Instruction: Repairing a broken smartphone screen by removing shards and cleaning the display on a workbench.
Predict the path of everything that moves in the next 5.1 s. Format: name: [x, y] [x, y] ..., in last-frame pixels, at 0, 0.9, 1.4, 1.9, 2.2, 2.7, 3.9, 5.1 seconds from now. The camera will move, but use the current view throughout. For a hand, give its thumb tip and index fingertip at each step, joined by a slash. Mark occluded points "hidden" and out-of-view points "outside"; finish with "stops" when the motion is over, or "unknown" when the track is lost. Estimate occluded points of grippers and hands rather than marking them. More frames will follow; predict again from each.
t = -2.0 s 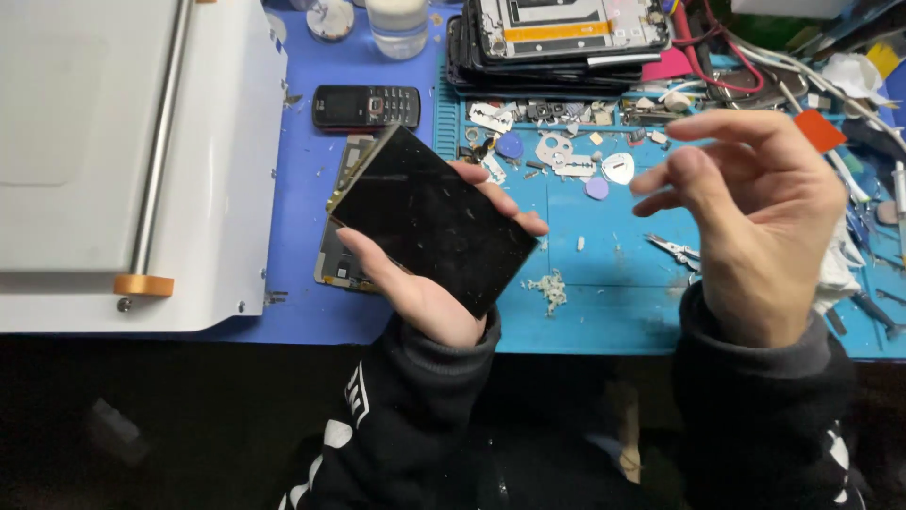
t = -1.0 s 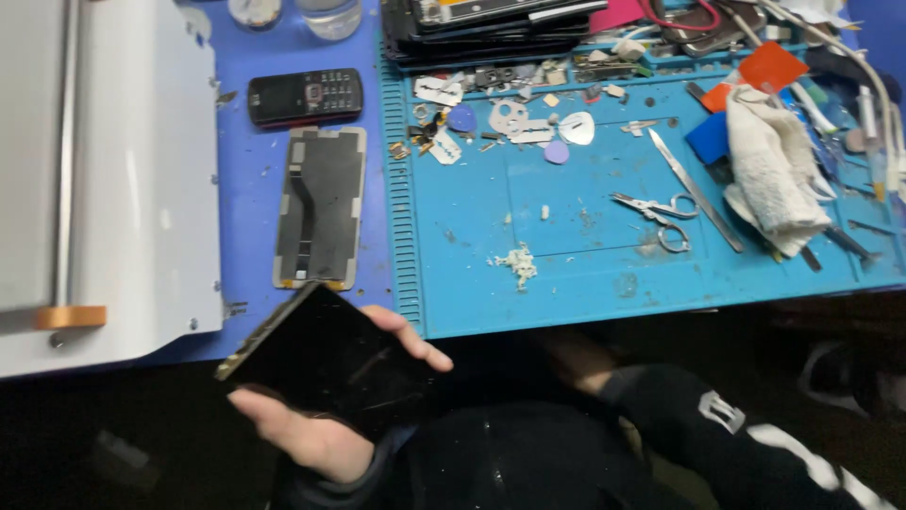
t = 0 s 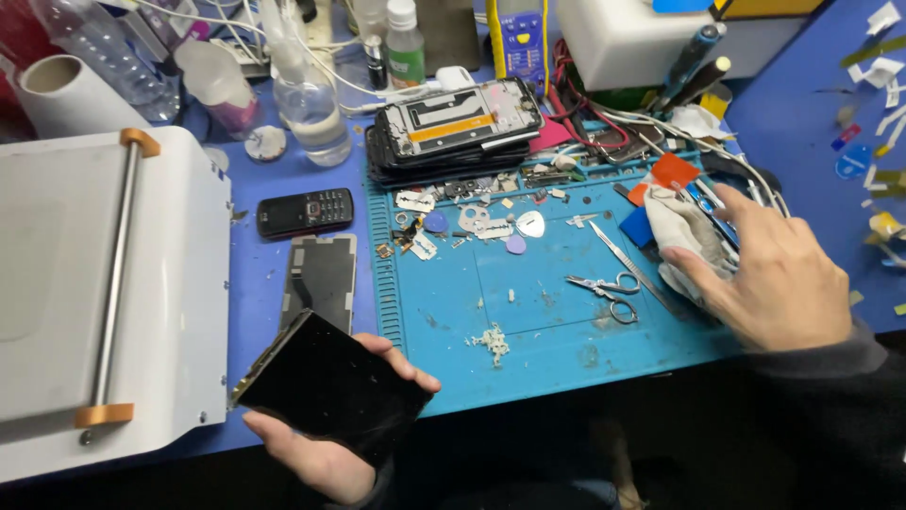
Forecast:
black smartphone display: [334, 387] [313, 381] [314, 381] [324, 382] [311, 384] [324, 383] [335, 383] [335, 386]
white cleaning cloth: [685, 234] [599, 297] [423, 299] [663, 390] [410, 311] [511, 260] [684, 361] [589, 274]
left hand: [243, 418]/[339, 325] [223, 418]/[365, 335] [225, 424]/[363, 336] [237, 423]/[371, 339] [226, 429]/[349, 341] [239, 423]/[367, 339] [258, 425]/[378, 339] [262, 432]/[374, 343]
right hand: [674, 253]/[726, 188] [647, 305]/[593, 271] [468, 273]/[415, 292] [715, 361]/[653, 372] [475, 316]/[398, 300] [538, 262]/[489, 246] [664, 303]/[711, 307] [592, 238]/[617, 250]

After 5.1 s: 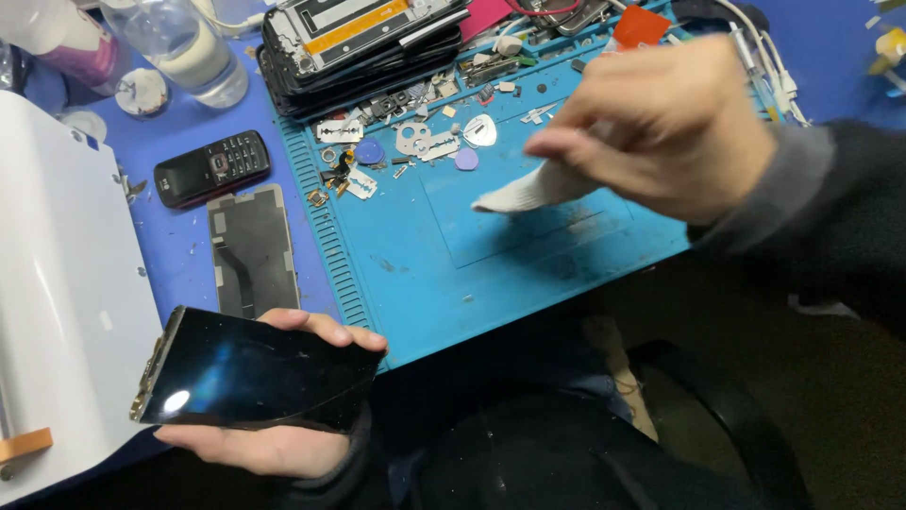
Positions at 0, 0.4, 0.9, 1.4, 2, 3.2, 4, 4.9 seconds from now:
black smartphone display: [258, 371] [263, 374] [259, 375] [253, 368] [250, 372] [249, 363] [236, 370] [251, 358]
white cleaning cloth: [538, 187] [540, 169] [755, 386] [496, 230] [438, 221] [434, 249] [724, 429] [436, 206]
left hand: [170, 442]/[300, 313] [173, 445]/[305, 315] [172, 446]/[301, 315] [150, 436]/[284, 304] [146, 440]/[263, 308] [148, 429]/[285, 300] [140, 440]/[283, 307] [153, 422]/[291, 296]
right hand: [536, 142]/[566, 152] [550, 210]/[518, 183] [755, 376]/[758, 378] [532, 241]/[494, 218] [466, 237]/[429, 213] [475, 255]/[421, 243] [726, 366]/[718, 409] [500, 202]/[420, 208]

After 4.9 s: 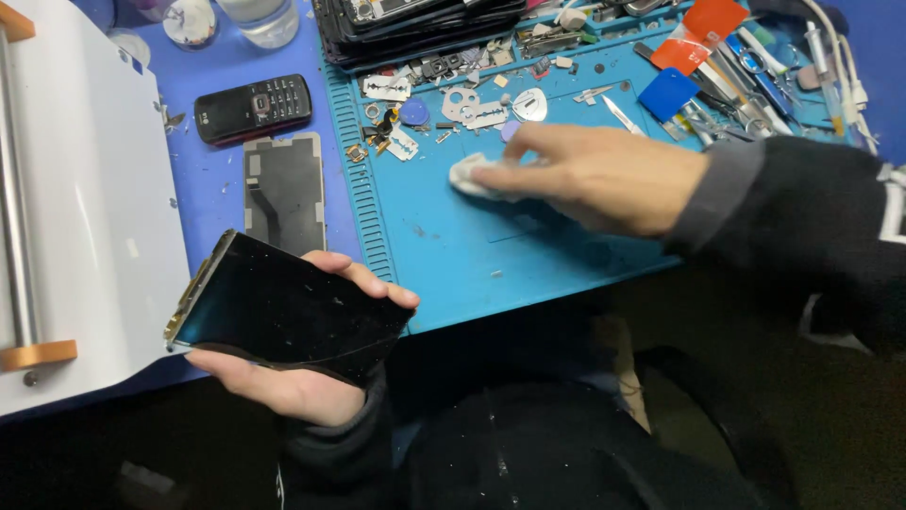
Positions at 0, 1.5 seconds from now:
white cleaning cloth: [481, 177] [787, 38]
left hand: [191, 360]/[332, 251] [183, 349]/[312, 249]
right hand: [549, 180]/[465, 177] [780, 76]/[787, 26]

